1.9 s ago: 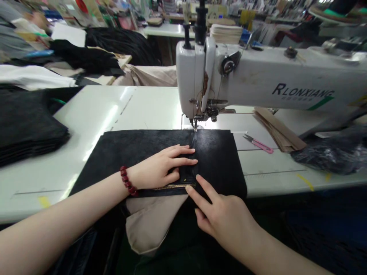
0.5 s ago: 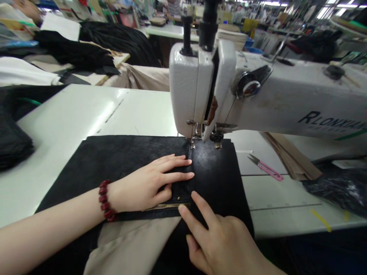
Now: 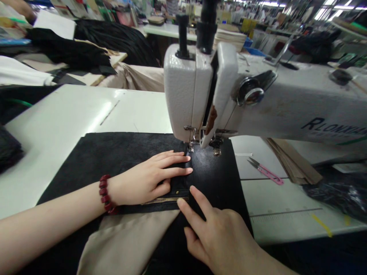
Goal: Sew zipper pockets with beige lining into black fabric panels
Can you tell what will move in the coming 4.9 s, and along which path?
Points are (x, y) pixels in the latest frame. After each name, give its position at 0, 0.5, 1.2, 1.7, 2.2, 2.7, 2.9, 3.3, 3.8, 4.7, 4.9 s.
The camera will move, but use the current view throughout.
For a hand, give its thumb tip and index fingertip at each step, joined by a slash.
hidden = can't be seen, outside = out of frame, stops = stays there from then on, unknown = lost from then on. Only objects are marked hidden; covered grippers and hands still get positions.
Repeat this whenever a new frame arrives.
black fabric panel with zipper and beige lining: (156, 201) (157, 187) (158, 170) (160, 160) (153, 154) (154, 156) (154, 154) (153, 151) (154, 150) (155, 142) (154, 141)
left hand: (168, 181)/(192, 173) (168, 170)/(186, 173) (170, 157)/(186, 159) (172, 149)/(186, 151) (173, 170)/(187, 159) (172, 176)/(189, 165) (172, 174)/(189, 163) (172, 172)/(189, 160) (171, 172)/(189, 162) (174, 160)/(187, 154) (174, 160)/(188, 154)
right hand: (192, 227)/(180, 201) (190, 211)/(180, 189) (188, 192)/(181, 172) (190, 181)/(181, 163) (189, 181)/(182, 162) (200, 176)/(188, 163) (200, 175)/(188, 161) (199, 175)/(190, 160) (199, 174)/(190, 159) (202, 165)/(200, 167) (203, 164)/(201, 168)

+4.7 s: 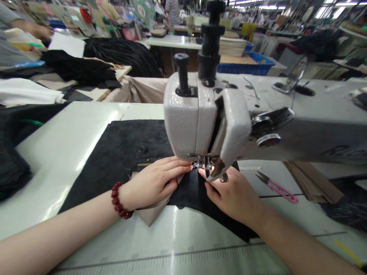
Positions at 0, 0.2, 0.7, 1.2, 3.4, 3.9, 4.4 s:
black fabric panel with zipper and beige lining: (158, 159) (158, 158) (157, 156) (185, 223) (175, 204) (177, 209) (180, 214)
left hand: (178, 178)/(192, 171) (179, 178)/(192, 171) (175, 171)/(189, 165) (175, 267)/(174, 225) (205, 188)/(190, 177) unknown
right hand: (208, 182)/(205, 184) (209, 182)/(206, 184) (209, 179)/(206, 179) (237, 225)/(224, 194) unknown

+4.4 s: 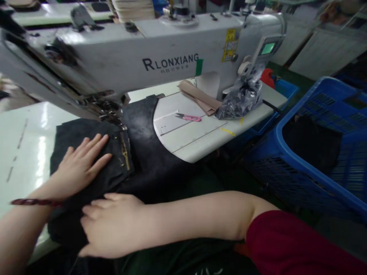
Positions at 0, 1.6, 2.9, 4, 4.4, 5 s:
black fabric panel with zipper and beige lining: (118, 164) (101, 160) (116, 167) (118, 175) stops
right hand: (65, 251)/(89, 230) (135, 205)/(132, 179) (139, 175)/(132, 173) (131, 165)/(134, 167) (131, 166)/(134, 168) (132, 177)/(131, 169)

